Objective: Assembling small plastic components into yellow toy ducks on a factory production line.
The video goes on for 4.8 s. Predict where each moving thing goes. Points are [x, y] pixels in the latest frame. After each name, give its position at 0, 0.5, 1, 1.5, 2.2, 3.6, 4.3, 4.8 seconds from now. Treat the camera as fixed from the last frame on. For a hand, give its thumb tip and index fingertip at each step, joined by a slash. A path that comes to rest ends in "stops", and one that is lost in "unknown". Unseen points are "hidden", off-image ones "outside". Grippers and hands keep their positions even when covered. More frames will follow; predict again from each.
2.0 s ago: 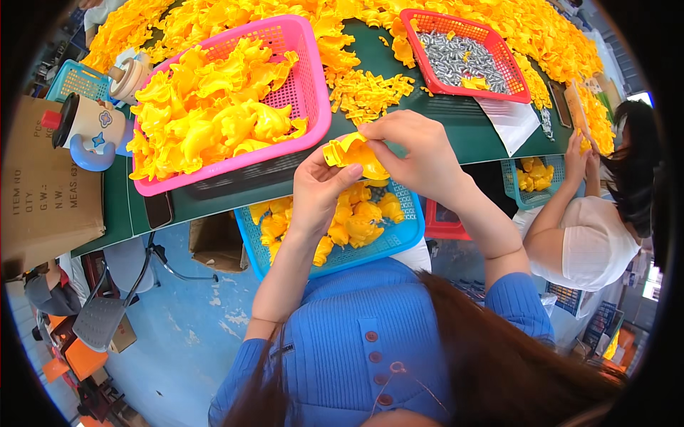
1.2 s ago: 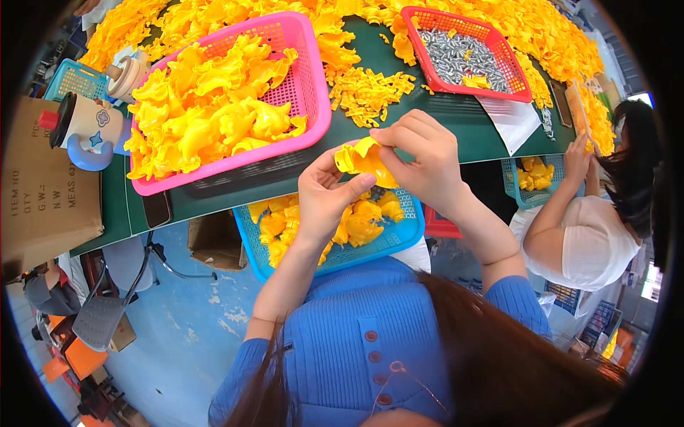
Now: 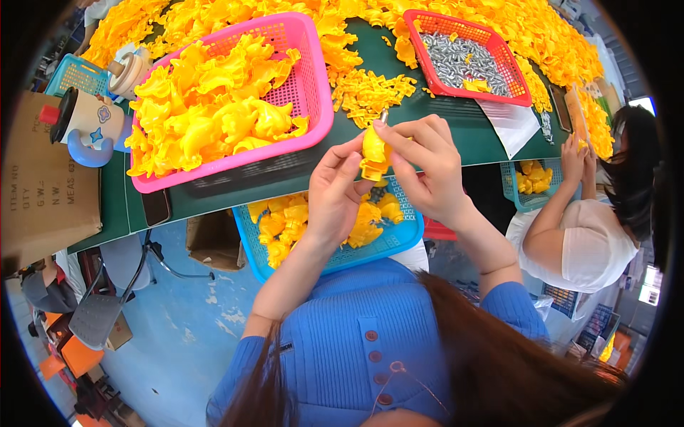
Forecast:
yellow duck body half with metal pin: [375, 152] [389, 139] [332, 157] [332, 155] [344, 156] [294, 172] [294, 180] [296, 180]
yellow duck body half shell: [274, 120] [274, 120] [274, 120] [274, 120] [274, 120] [274, 120] [272, 103] [271, 87]
left hand: [353, 157]/[361, 139] [379, 153]/[386, 135] [322, 182]/[333, 149] [313, 169]/[331, 145] [324, 169]/[344, 146] [280, 193]/[294, 150] [279, 203]/[287, 157] [283, 201]/[292, 157]
right hand: [402, 152]/[381, 127] [396, 163]/[391, 129] [356, 183]/[334, 158] [350, 182]/[333, 153] [364, 181]/[345, 151] [325, 190]/[307, 172] [273, 134]/[272, 116] [281, 76]/[273, 68]

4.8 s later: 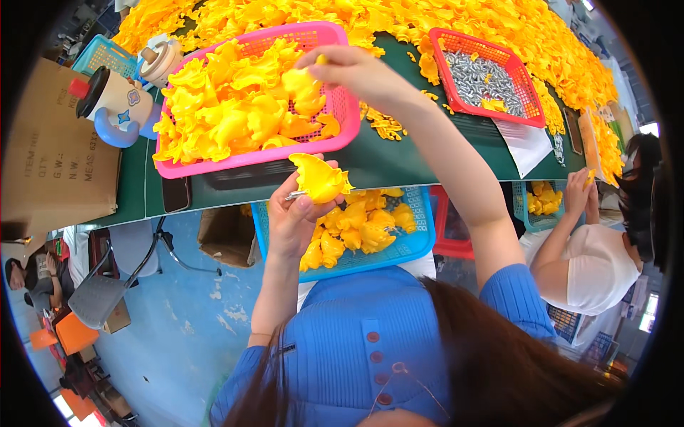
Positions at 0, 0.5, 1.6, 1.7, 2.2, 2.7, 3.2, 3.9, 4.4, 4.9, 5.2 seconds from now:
yellow duck body half with metal pin: [321, 179] [353, 174] [372, 168] [371, 168] [378, 168] [381, 171] [362, 183] [374, 208] [369, 163] stops
yellow duck body half shell: [305, 90] [448, 145] [390, 162] [390, 162] [409, 151] [398, 156] [434, 139] [438, 140] [432, 139] [391, 158] [387, 162]
left hand: [308, 197]/[318, 158] [338, 189]/[347, 153] [384, 193]/[368, 144] [384, 193]/[368, 144] [386, 192]/[369, 144] [391, 194]/[378, 148] [330, 188]/[368, 156] [330, 198]/[380, 184] [368, 181]/[362, 143] [387, 191]/[369, 147] [386, 190]/[368, 147]
right hand: [314, 81]/[307, 72] [444, 137]/[446, 128] [389, 194]/[389, 144] [390, 192]/[390, 145] [409, 182]/[405, 134] [409, 177]/[391, 139] [432, 147]/[440, 125] [391, 191]/[370, 182] [425, 150]/[433, 130] [394, 186]/[393, 141] [389, 188]/[386, 144]

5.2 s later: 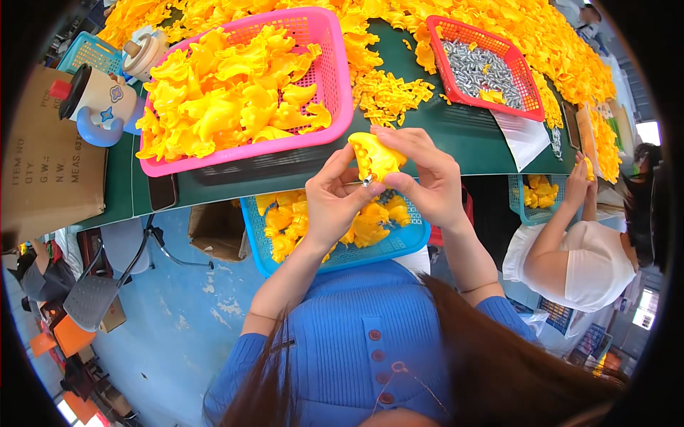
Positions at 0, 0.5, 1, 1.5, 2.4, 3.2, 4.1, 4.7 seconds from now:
yellow duck body half with metal pin: [364, 159] [366, 157] [368, 160] [366, 160] [368, 161] [366, 158] [374, 179] [376, 176]
yellow duck body half shell: [382, 156] [383, 155] [385, 159] [383, 159] [385, 159] [379, 157] [380, 171] [382, 170]
left hand: [381, 185]/[362, 139] [382, 183]/[364, 138] [384, 187]/[366, 138] [384, 187]/[365, 138] [384, 185]/[368, 141] [374, 181]/[364, 142] [363, 190]/[363, 160] [372, 198]/[369, 161]
right hand: [384, 183]/[381, 136] [388, 180]/[381, 138] [389, 185]/[383, 143] [388, 183]/[383, 143] [389, 182]/[385, 143] [378, 193]/[381, 140] [367, 206]/[379, 161] [367, 197]/[380, 152]

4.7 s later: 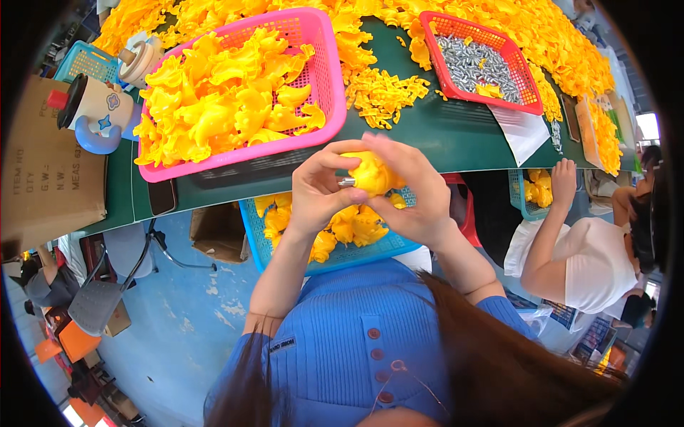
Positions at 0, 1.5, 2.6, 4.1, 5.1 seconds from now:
yellow duck body half with metal pin: [370, 176] [377, 172] [365, 156] [380, 160] [395, 157]
yellow duck body half shell: [375, 170] [382, 170] [372, 153] [385, 157] [398, 154]
left hand: [367, 198]/[362, 161] [380, 188]/[377, 150] [359, 155]/[353, 129] [395, 186]/[359, 134] [379, 197]/[353, 146]
right hand: [362, 197]/[373, 152] [400, 168]/[387, 151] [380, 181]/[377, 137] [416, 176]/[395, 141] [388, 184]/[402, 130]

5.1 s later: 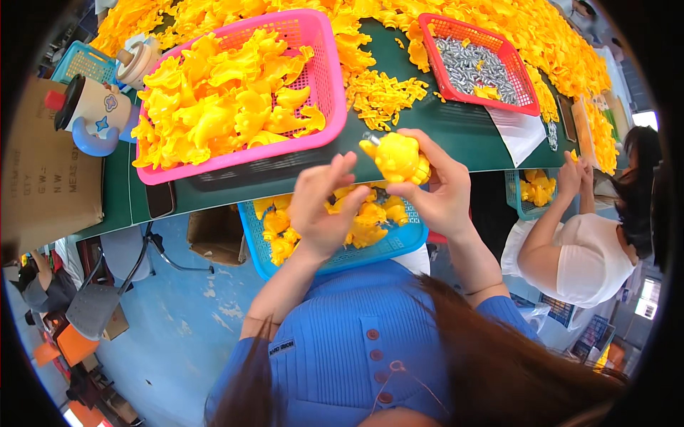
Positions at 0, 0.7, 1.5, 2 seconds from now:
yellow duck body half with metal pin: [395, 159] [376, 169] [369, 177] [372, 224]
yellow duck body half shell: [399, 156] [380, 173] [370, 172] [375, 223]
left hand: [379, 199]/[355, 149] [373, 185]/[365, 158] [374, 200]/[365, 144] [369, 237]/[381, 209]
right hand: [389, 186]/[402, 132] [389, 182]/[379, 146] [376, 200]/[382, 153] [397, 140]/[397, 116]

